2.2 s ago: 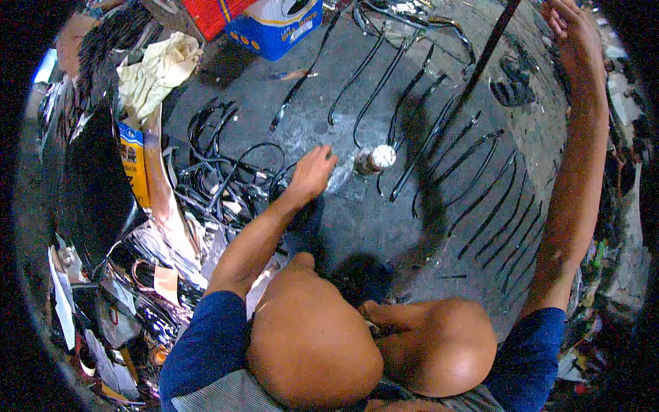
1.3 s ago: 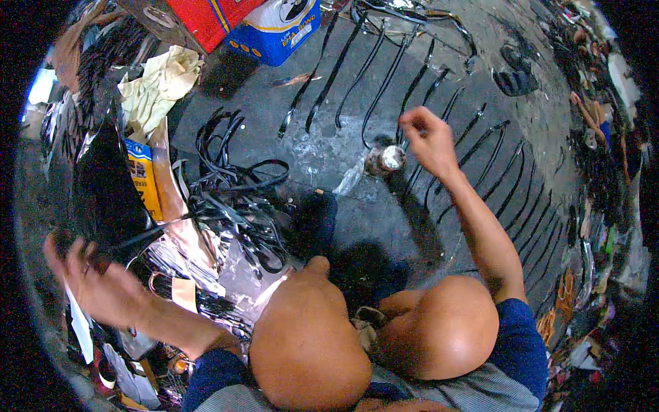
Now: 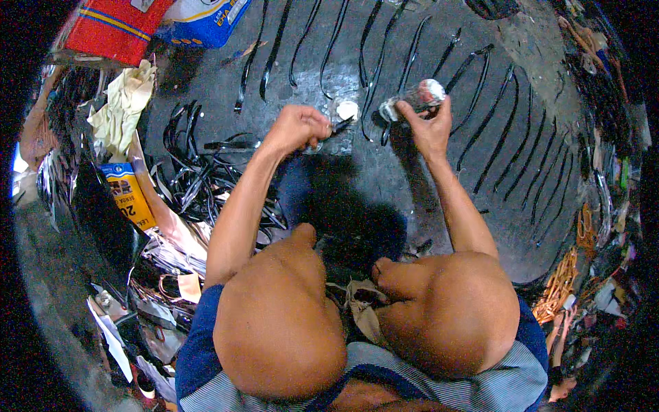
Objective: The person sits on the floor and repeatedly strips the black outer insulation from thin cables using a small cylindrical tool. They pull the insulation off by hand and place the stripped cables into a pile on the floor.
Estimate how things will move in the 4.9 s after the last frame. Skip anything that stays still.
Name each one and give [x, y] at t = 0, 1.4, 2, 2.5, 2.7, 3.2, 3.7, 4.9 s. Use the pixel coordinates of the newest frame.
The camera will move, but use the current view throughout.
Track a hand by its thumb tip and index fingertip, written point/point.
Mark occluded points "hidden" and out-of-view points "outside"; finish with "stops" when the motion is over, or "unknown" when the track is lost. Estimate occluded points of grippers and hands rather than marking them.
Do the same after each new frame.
small bottle with white end: [414, 100] [350, 100] stops
small gray cloth: hidden hidden hidden hidden hidden hidden [461, 271] [457, 252]
thin black strip: [268, 146] [379, 111] [490, 4] [480, 72] [453, 32] [459, 78] stops
left hand: [325, 131]/[330, 123] [349, 114]/[349, 92] [351, 114]/[349, 93] [314, 144]/[312, 127] [304, 198]/[306, 183] [263, 223]/[263, 211] [196, 182]/[197, 161] [457, 246]/[458, 241]
right hand: [401, 104]/[427, 91] [380, 104]/[390, 98] unknown

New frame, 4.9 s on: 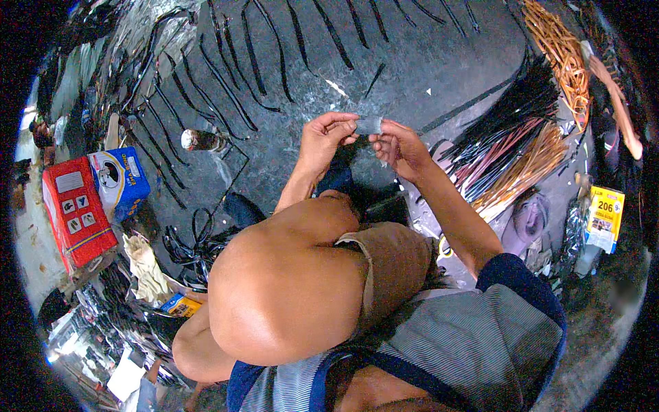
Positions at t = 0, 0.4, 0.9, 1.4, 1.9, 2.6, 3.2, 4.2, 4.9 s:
small gray cloth: [369, 126] [363, 126] [358, 132] [347, 128] [395, 136] [356, 123] [363, 95] [287, 105] [238, 168]
thin black strip: [160, 152] [160, 152] [160, 152] [160, 152] [160, 152] [160, 152] [160, 152] [152, 150] [231, 171]
left hand: [353, 124]/[355, 118] [357, 131]/[354, 129] [347, 128]/[349, 128] [341, 131]/[340, 130] [320, 142]/[321, 140] [344, 134]/[342, 134] [351, 113]/[340, 104] [189, 187]/[187, 183] [230, 170]/[224, 170]
right hand: [382, 127]/[380, 126] [362, 130]/[371, 121] [366, 138]/[357, 131] [353, 152]/[347, 129] [395, 163]/[398, 144] [350, 133]/[355, 124] [352, 109]/[359, 86] [290, 120]/[277, 98] [245, 173]/[224, 164]

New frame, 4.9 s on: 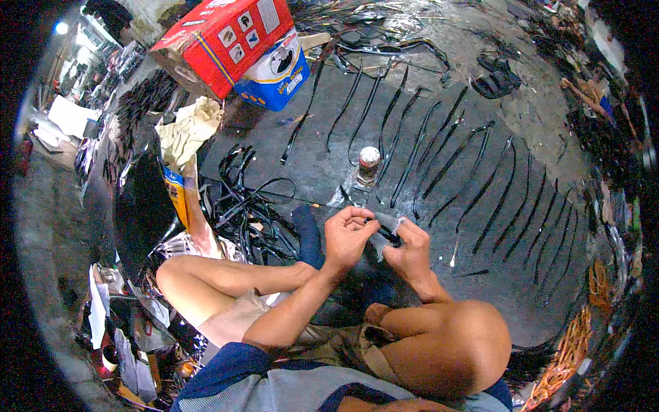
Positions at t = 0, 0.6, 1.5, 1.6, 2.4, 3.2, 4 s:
small gray cloth: [385, 232] [385, 235] [412, 257] [430, 277] [415, 244] [378, 227] [442, 307]
thin black strip: [385, 232] [383, 233] [352, 208] [357, 218] [377, 250] stops
thin black strip: [344, 107] [344, 107] [344, 107] [344, 107] [345, 112] [356, 204] [373, 236]
left hand: [376, 222]/[372, 215] [368, 227]/[372, 218] [300, 158]/[300, 159] [295, 156]/[295, 158] [339, 165]/[340, 158] [363, 217]/[363, 212] [318, 170]/[317, 171]
right hand: [383, 240]/[383, 218] [380, 237]/[384, 224] [409, 257]/[410, 248] [427, 280]/[430, 274] [411, 254]/[415, 230] [378, 233]/[377, 217] [439, 311]/[443, 308]

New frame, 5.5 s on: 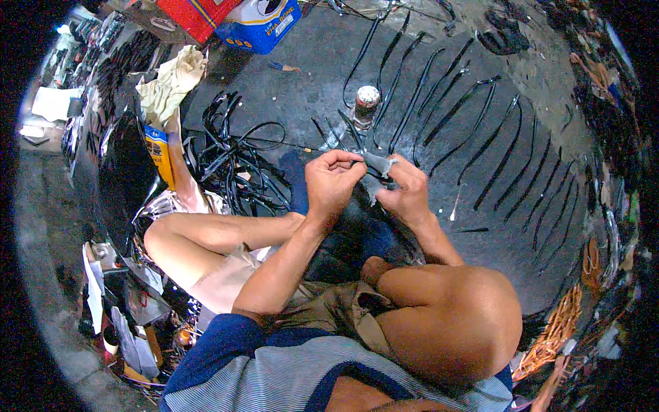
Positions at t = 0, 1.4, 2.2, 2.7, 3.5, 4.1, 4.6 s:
small gray cloth: [376, 173] [423, 259] [380, 153] [366, 171] [417, 233] [443, 251] [439, 180]
thin black strip: [360, 149] [362, 183] hidden hidden hidden hidden hidden
thin black strip: [359, 57] [359, 57] [358, 96] [356, 147] [351, 166] [366, 188] hidden
thin black strip: [432, 109] [432, 109] [432, 109] [432, 109] [432, 109] [432, 109] [450, 110]
left hand: [362, 164]/[360, 160] [307, 106]/[299, 105] [352, 131]/[350, 125] [353, 157]/[351, 151] [285, 100]/[285, 103] [337, 136]/[337, 125] [411, 159]/[414, 154]
right hand: [377, 185]/[375, 161] [425, 269]/[426, 261] [379, 166]/[384, 141] [369, 179]/[366, 157] [415, 238]/[419, 231] [438, 257]/[441, 253] [428, 189]/[436, 174]

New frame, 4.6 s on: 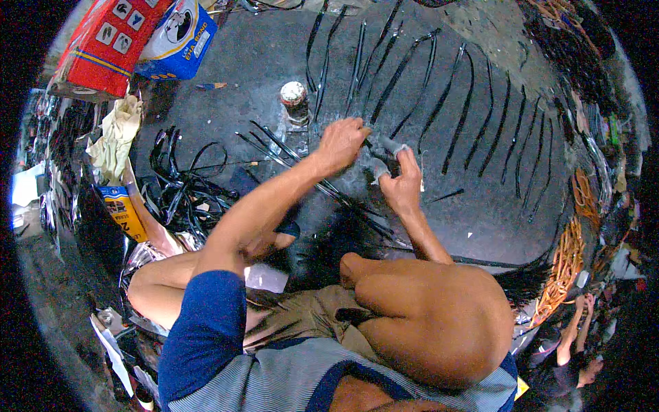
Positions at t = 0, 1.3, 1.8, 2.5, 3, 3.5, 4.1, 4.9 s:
small gray cloth: [385, 158] [360, 205] [423, 237] [350, 158] [324, 174] [322, 177] [399, 228] [398, 175]
thin black strip: [356, 70] [289, 172] [310, 182] hidden hidden hidden hidden hidden
thin black strip: [326, 60] [326, 60] [326, 60] [315, 102] [328, 146] [324, 151] [303, 186] hidden
thin black strip: [375, 80] [350, 96] [350, 96] [350, 96] [350, 96] [350, 96] [350, 96] [364, 76]
left hand: [351, 143]/[352, 137] [218, 131]/[220, 132] [249, 137]/[238, 134] [341, 149]/[343, 144] [306, 165]/[301, 158] [294, 160]/[294, 151] [212, 132]/[214, 133] [363, 143]/[365, 136]
right hand: [376, 171]/[380, 152] [361, 218]/[366, 209] [419, 245]/[425, 242] [359, 170]/[363, 148] [329, 182]/[324, 164] [327, 183]/[324, 171] [399, 236]/[401, 231] [397, 179]/[399, 167]

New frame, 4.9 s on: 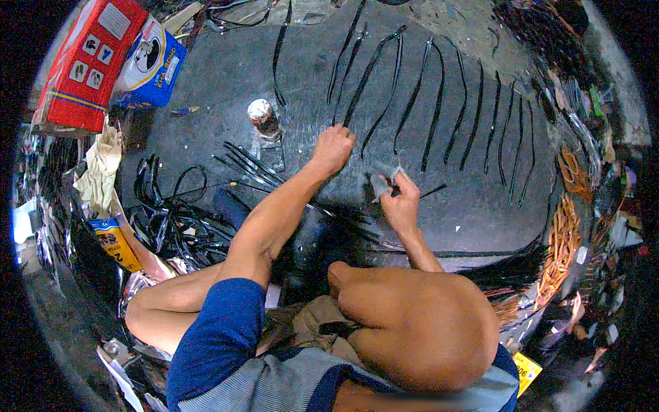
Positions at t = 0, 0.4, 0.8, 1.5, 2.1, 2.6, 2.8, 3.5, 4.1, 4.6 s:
small gray cloth: [384, 179] [330, 179] [288, 202] [367, 215] [420, 235] [395, 181] [387, 153] [365, 209] [340, 170] [324, 182]
thin black strip: [343, 82] [346, 142] [323, 185] [275, 192] [300, 191] hidden hidden hidden hidden hidden
long thin black strip: [364, 78] [364, 78] [364, 78] [364, 78] [364, 78] [364, 78] [374, 69] [249, 197] [337, 172] [326, 176]
left hand: [348, 149]/[350, 142] [321, 177]/[314, 169] [271, 198]/[264, 190] [196, 154]/[198, 152] [248, 156]/[225, 150] [350, 128]/[351, 124] [355, 118]/[356, 115] [54, 227]/[58, 207] [329, 170]/[327, 162] [300, 170]/[298, 162]
right hand: [383, 184]/[385, 171] [332, 196]/[331, 167] [296, 220]/[284, 196] [361, 223]/[363, 212] [416, 242]/[416, 232] [389, 189]/[388, 179] [386, 163]/[388, 144] [364, 221]/[367, 214] [329, 192]/[331, 154] [323, 191]/[320, 172]

